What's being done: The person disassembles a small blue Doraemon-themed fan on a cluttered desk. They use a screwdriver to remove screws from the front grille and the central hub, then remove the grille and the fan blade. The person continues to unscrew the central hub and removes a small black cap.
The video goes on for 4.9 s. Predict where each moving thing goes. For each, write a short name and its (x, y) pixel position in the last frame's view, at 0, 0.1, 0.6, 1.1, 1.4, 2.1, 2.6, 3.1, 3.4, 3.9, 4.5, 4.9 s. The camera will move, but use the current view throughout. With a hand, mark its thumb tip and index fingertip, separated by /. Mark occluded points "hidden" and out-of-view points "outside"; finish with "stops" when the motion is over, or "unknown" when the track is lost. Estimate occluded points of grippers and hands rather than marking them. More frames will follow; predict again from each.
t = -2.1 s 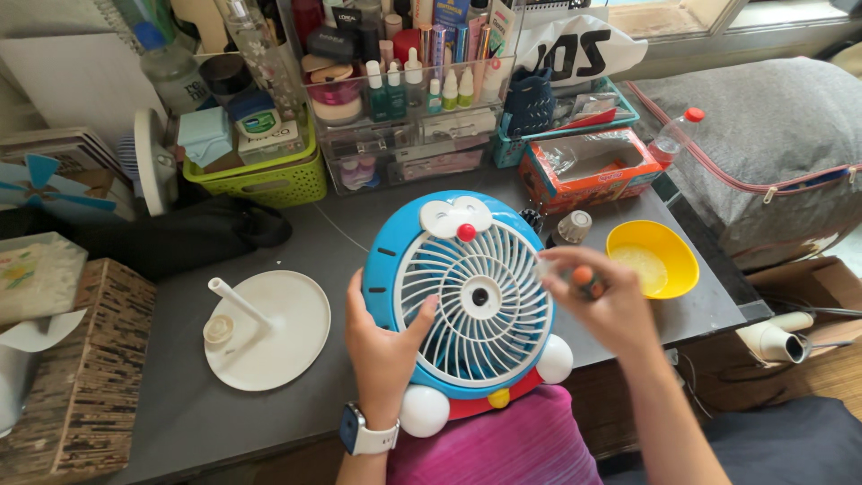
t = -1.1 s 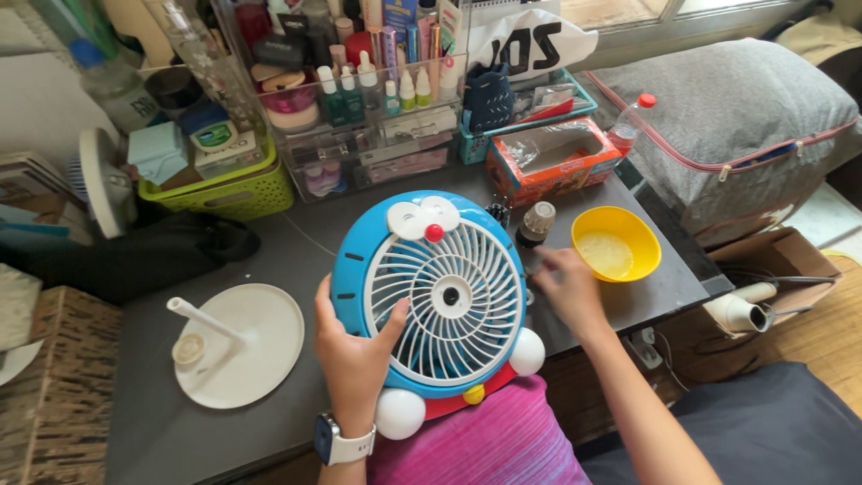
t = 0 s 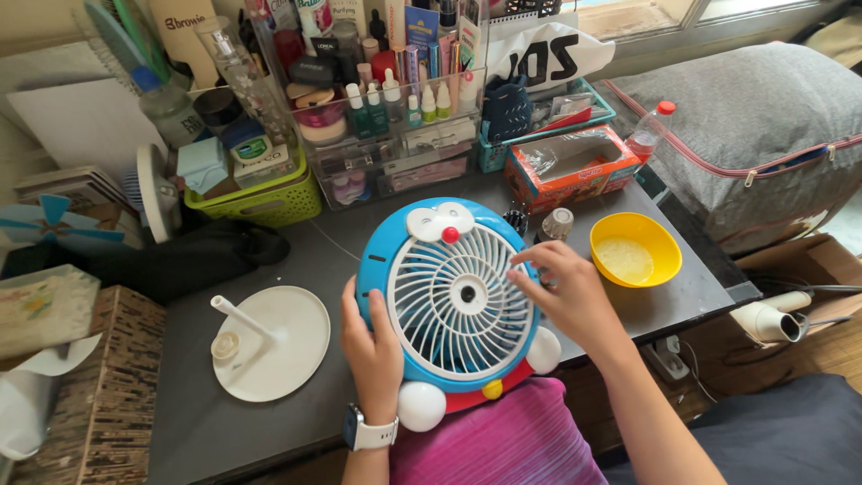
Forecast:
blue Doraemon fan body: (454, 303) (448, 299) (440, 301) stops
white spiral fan grille: (462, 299) (456, 294) (440, 293) (438, 295) (444, 316) (538, 92) (480, 214) (456, 199) (452, 202) (471, 155) stops
small white ring nut: (544, 304) (544, 304) (544, 304) (544, 304) (544, 304) (544, 304) (544, 304) (544, 304) (544, 304) (544, 304) (544, 304) (507, 326)
left hand: (376, 293)/(364, 274) (368, 292)/(360, 275) (357, 305)/(351, 289) (397, 318)/(383, 293) (397, 316)/(380, 302) (355, 331)/(347, 315) (348, 328)/(344, 313) (370, 318)/(362, 304) (371, 320)/(364, 306) (372, 319)/(362, 300) (339, 356)/(328, 337) (408, 422)/(402, 391)
right hand: (511, 279)/(514, 266) (505, 286)/(507, 272) (509, 293)/(487, 269) (503, 304)/(482, 279) (516, 325)/(496, 300) (598, 134)/(584, 124) (527, 145)/(527, 140) (478, 217)/(463, 191) (492, 225)/(454, 194) (502, 139)/(507, 126) (549, 319)/(536, 300) (511, 339)/(507, 319)

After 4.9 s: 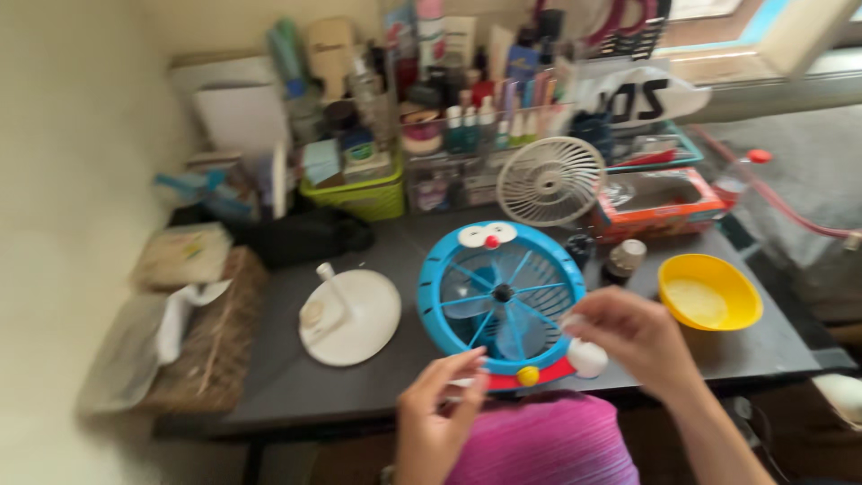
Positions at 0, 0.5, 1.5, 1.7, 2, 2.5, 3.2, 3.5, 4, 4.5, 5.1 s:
blue Doraemon fan body: (502, 302) (502, 302) (502, 302) (502, 302) (502, 302) (503, 298) (514, 289) stops
green and orange screwdriver: (621, 305) (621, 305) (621, 305) (621, 305) (621, 305) (621, 305) (621, 305) (621, 305) (676, 289) (606, 289) (584, 282)
small white ring nut: (571, 322) (382, 362) (331, 320) (324, 315) (315, 307) stops
left hand: (478, 379)/(474, 354) (376, 375)/(375, 364) (311, 281)/(300, 272) (370, 299)/(353, 290) (483, 303)/(479, 289) (478, 298)/(474, 281) (525, 321)/(506, 294) (518, 315)/(510, 292) (512, 314)/(505, 288) stops
right hand: (574, 334)/(572, 316) (449, 392)/(435, 369) (591, 381)/(579, 360) (547, 315)/(542, 291) (499, 296)/(497, 275) (575, 274)/(586, 256) (593, 307)/(600, 283) (637, 308)/(643, 293) (651, 303)/(666, 291) (596, 331)/(644, 315) (570, 324)/(607, 314)

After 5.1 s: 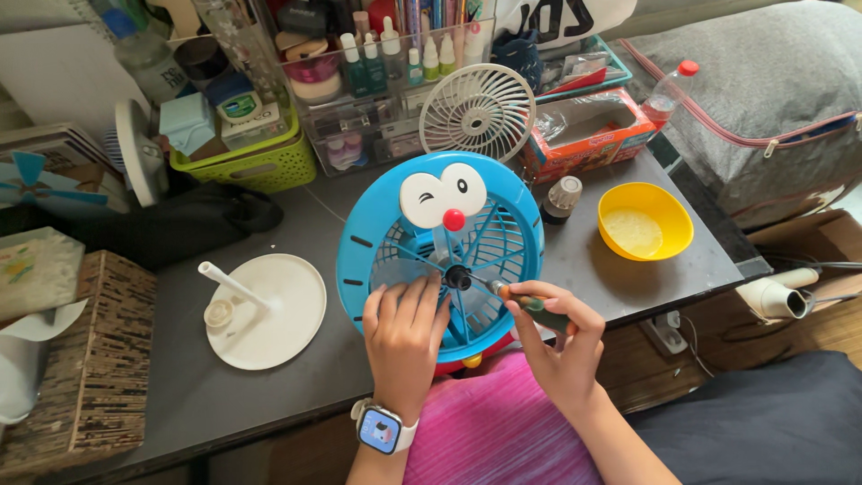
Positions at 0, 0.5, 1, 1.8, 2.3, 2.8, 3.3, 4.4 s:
green and orange screwdriver: (523, 303) (547, 293) (554, 292) (546, 279) (555, 276) (548, 287) (537, 291) (535, 287)
right hand: (513, 308)/(553, 297) (514, 307)/(554, 296) (513, 317)/(540, 293) (558, 351)/(534, 320) (525, 313)/(535, 285) (516, 323)/(529, 300) (529, 352)/(511, 329) (504, 326)/(514, 298)

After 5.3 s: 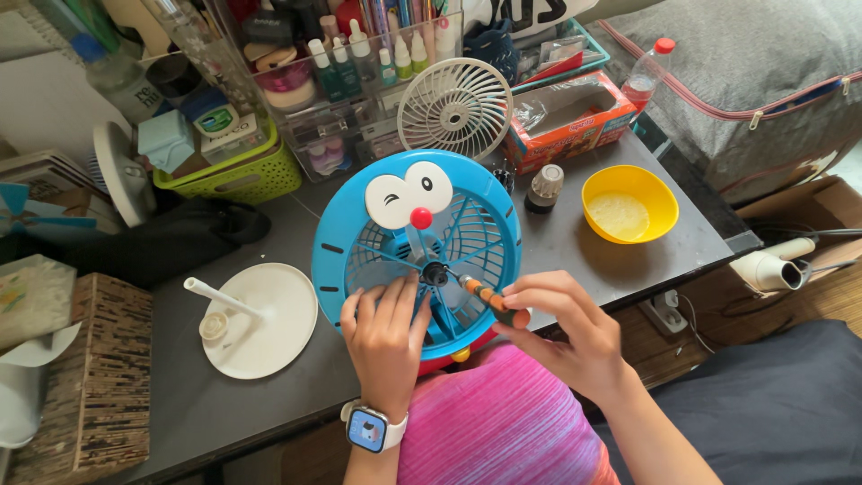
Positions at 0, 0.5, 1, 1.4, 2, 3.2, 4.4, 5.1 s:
green and orange screwdriver: (489, 298) (483, 289) (486, 296) (485, 293) (478, 288) (478, 297) (529, 302) (561, 241)
right hand: (499, 323)/(514, 298) (499, 323)/(509, 307) (520, 322)/(509, 304) (501, 324)/(505, 305) (495, 312)/(497, 302) (458, 292)/(453, 266) (505, 297)/(530, 282) (532, 224)/(551, 210)

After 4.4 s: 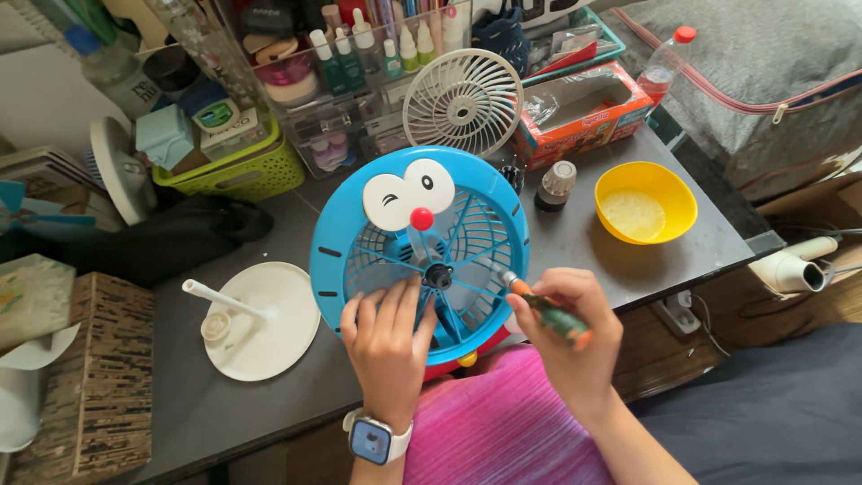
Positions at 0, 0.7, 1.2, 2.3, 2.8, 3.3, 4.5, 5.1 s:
blue Doraemon fan body: (422, 260) (437, 264) stops
green and orange screwdriver: (541, 307) (575, 243) (552, 235) (541, 313) (524, 317) (522, 316) (510, 307) (509, 296)
left hand: (429, 304)/(414, 278) (434, 312)/(422, 276) (381, 302)/(322, 270) (376, 295)/(348, 255) stops
right hand: (516, 301)/(543, 287) (545, 225)/(565, 211) (516, 238)/(532, 205) (520, 311)/(564, 306) (504, 320)/(534, 310) (510, 328)/(553, 303) (518, 320)/(529, 318) (513, 320)/(537, 331)

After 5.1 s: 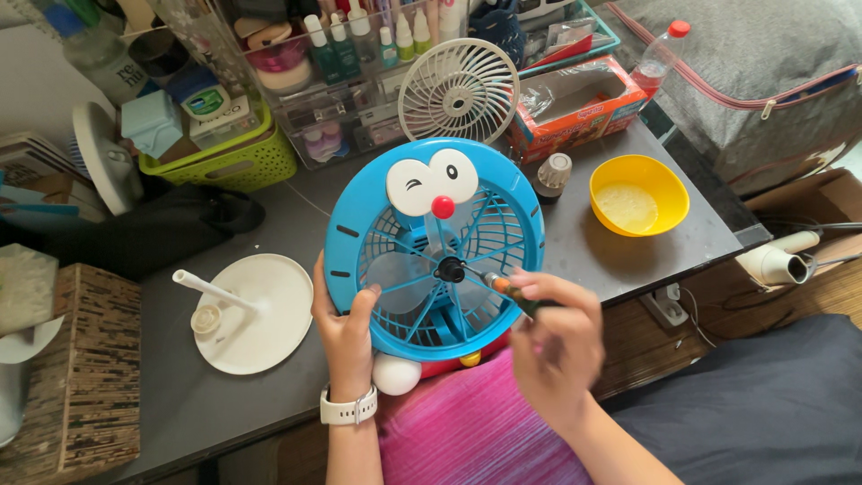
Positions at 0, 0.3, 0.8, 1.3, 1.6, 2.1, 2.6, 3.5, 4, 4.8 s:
green and orange screwdriver: (509, 290) (532, 302) (510, 293) (495, 280) (501, 291) (562, 265) (498, 280) (555, 263) (552, 256) (549, 259)
right hand: (512, 314)/(538, 324) (530, 309)/(554, 301) (474, 279)/(470, 263) (466, 275)/(466, 259) (471, 277)/(467, 262) (471, 275)/(468, 264) (469, 276)/(466, 263) (469, 272)/(465, 257) (472, 272)/(468, 256) (469, 281)/(461, 262)

